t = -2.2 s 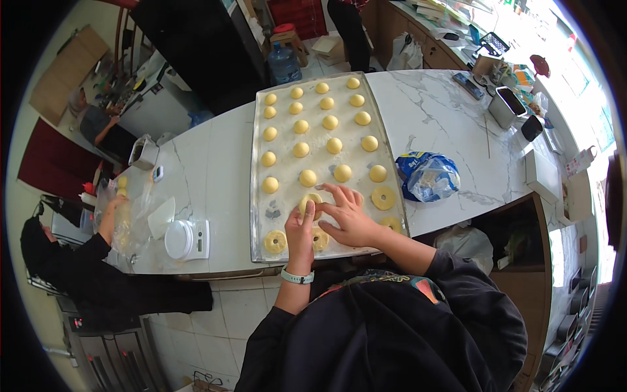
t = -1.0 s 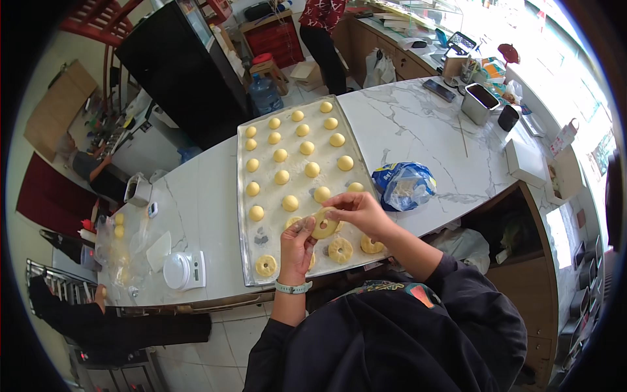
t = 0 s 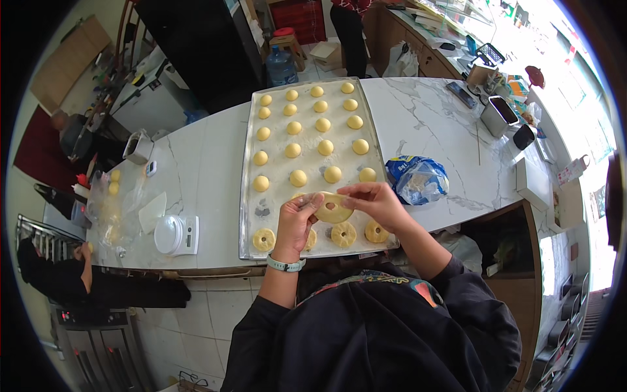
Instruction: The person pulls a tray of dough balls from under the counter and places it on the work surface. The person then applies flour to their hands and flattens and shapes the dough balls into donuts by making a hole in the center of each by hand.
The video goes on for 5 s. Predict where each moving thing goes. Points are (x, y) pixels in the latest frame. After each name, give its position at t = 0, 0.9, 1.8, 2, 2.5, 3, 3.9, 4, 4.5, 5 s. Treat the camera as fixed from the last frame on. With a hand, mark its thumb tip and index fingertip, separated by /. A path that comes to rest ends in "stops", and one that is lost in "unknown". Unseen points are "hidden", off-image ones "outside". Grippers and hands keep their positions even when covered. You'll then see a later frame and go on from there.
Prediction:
yellow dough piece: (331, 207) (322, 211) (262, 214) stops
left hand: (321, 198)/(325, 195) (312, 201)/(317, 201) (235, 224)/(240, 221) (256, 223)/(246, 213) (271, 216)/(256, 197) (308, 196)/(304, 188) (298, 198)/(320, 193) (299, 200)/(318, 194) (300, 204)/(317, 198) (337, 198)/(352, 197)
right hand: (345, 200)/(339, 191) (332, 201)/(326, 193) (266, 208)/(263, 200) (297, 185)/(293, 169) (426, 188)/(425, 180) (430, 192)/(426, 187) (352, 197)/(362, 170) (358, 192)/(365, 167) (375, 182)/(372, 179) (370, 185)/(373, 172)

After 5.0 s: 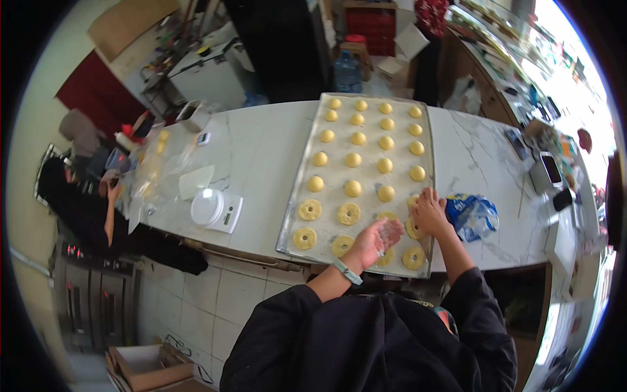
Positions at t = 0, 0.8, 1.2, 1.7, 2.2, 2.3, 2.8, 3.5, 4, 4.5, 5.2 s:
yellow dough piece: (414, 203) (380, 199) (391, 206) (396, 220) (395, 229) (391, 223) (391, 231) (391, 231) (396, 233) (409, 197) (415, 197)
left hand: (381, 216)/(394, 218) (384, 200)/(384, 201) (390, 207)/(389, 201) (388, 210)/(389, 203) (391, 215)/(394, 211) (386, 211)/(389, 208) (388, 217)/(391, 216) (384, 218)/(387, 218) (390, 216)/(394, 220) (355, 208)/(363, 207) (386, 213)/(385, 207)
right hand: (411, 210)/(417, 199) (388, 223)/(388, 203) (397, 205)/(397, 193) (403, 217)/(400, 206) (403, 220)/(400, 210) (406, 219)/(403, 210) (401, 226)/(399, 214) (402, 225)/(397, 216) (398, 230)/(391, 221) (412, 201)/(415, 179) (474, 217)/(471, 214)

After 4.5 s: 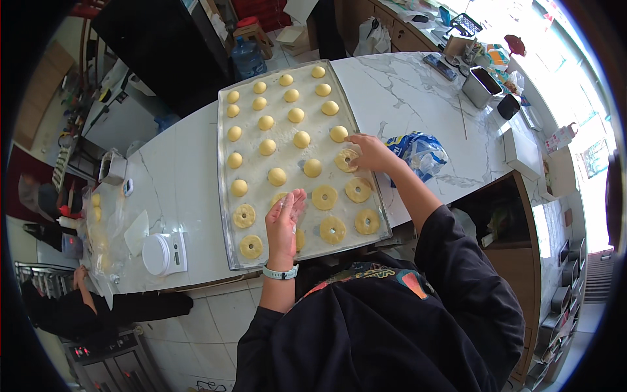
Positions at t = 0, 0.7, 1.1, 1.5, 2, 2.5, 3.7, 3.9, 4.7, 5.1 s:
yellow dough piece: (312, 168) (312, 168) (312, 168) (312, 168) (312, 168) (312, 168) (319, 169) (319, 168) (295, 182) (295, 184)
left hand: (291, 194)/(299, 189) (326, 186)/(324, 179) (332, 169)/(331, 150) (326, 171)/(325, 153) (323, 177)/(322, 167) (310, 186)/(341, 193) (232, 210)/(246, 199) (238, 207)/(252, 197) (294, 182)/(301, 182) (294, 177)/(302, 177)
right hand: (352, 162)/(347, 139) (424, 159)/(420, 156) (368, 175)/(364, 173) (410, 167)/(404, 161) (399, 160)/(397, 159) (341, 219)/(341, 200) (335, 169)/(328, 165) (330, 170)/(325, 168) (302, 199)/(305, 182) (303, 196)/(303, 177)

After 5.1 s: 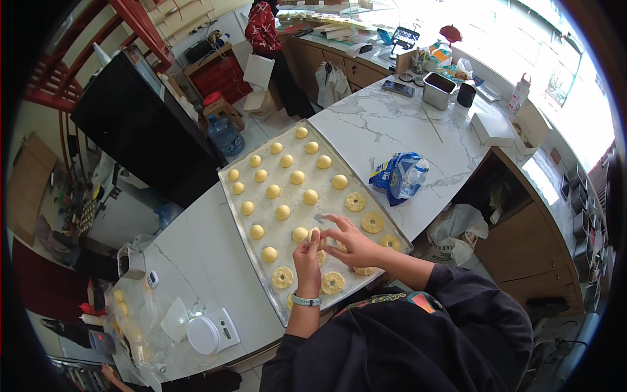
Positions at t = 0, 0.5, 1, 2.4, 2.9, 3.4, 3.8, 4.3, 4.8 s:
yellow dough piece: (316, 238) (325, 239) (327, 247) (331, 253) (337, 244) (326, 216) stops
left hand: (314, 233)/(320, 231) (320, 239)/(314, 230) (317, 240)/(318, 234) (319, 241)/(326, 240) (310, 242)/(316, 239) (280, 263)/(286, 258) (279, 266)/(284, 262) (283, 256)/(312, 246) (257, 280)/(272, 263)
right hand: (328, 245)/(322, 230) (331, 237)/(326, 225) (333, 239)/(327, 230) (337, 242)/(331, 235) (337, 241)/(331, 236) (356, 190)/(353, 182) (402, 176)/(399, 174) (325, 263)/(317, 247) (300, 255)/(292, 230)

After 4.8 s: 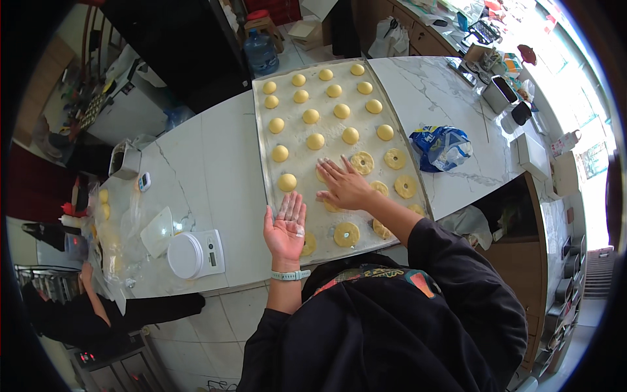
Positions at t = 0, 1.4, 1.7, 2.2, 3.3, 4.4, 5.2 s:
yellow dough piece: (322, 173) (332, 175) (343, 177) (348, 179) (355, 192) (351, 198) (347, 201)
left hand: (266, 205)/(288, 192) (330, 173)/(334, 170) (341, 175)/(343, 172) (334, 177)/(332, 167) (339, 179)/(343, 178) (341, 181)/(345, 183) (340, 187)/(345, 188)
right hand: (320, 192)/(321, 163) (338, 196)/(339, 177) (350, 173)/(351, 156) (357, 172)/(353, 161) (362, 186)/(357, 180) (359, 191)/(353, 182) (355, 195)/(350, 180)

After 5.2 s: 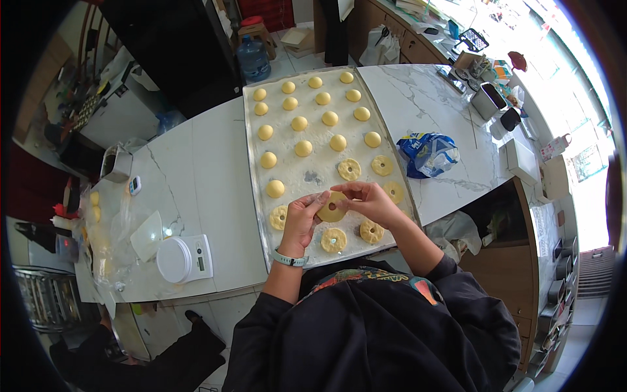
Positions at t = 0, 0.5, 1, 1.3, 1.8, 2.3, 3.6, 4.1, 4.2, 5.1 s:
yellow dough piece: (332, 207) (334, 204) (337, 213) (335, 215) (312, 177) stops
yellow dough piece: (275, 188) (275, 188) (275, 188) (275, 188) (275, 188) (275, 188) (276, 185) (275, 189) (274, 190) (280, 201)
left hand: (326, 193)/(331, 195) (325, 196)/(326, 192) (335, 203)/(336, 200) (332, 199)/(335, 200) (293, 192)/(296, 190) (313, 187)/(304, 162) (224, 216)/(252, 200) (221, 238)/(234, 223) (220, 240)/(231, 226) (279, 203)/(283, 199)
right hand: (341, 202)/(336, 186) (343, 197)/(337, 181) (342, 210)/(330, 199) (341, 208)/(329, 190) (315, 177)/(312, 164) (333, 176)/(330, 159) (276, 210)/(272, 181) (284, 190)/(275, 175) (291, 186)/(279, 182) (289, 213)/(288, 199)

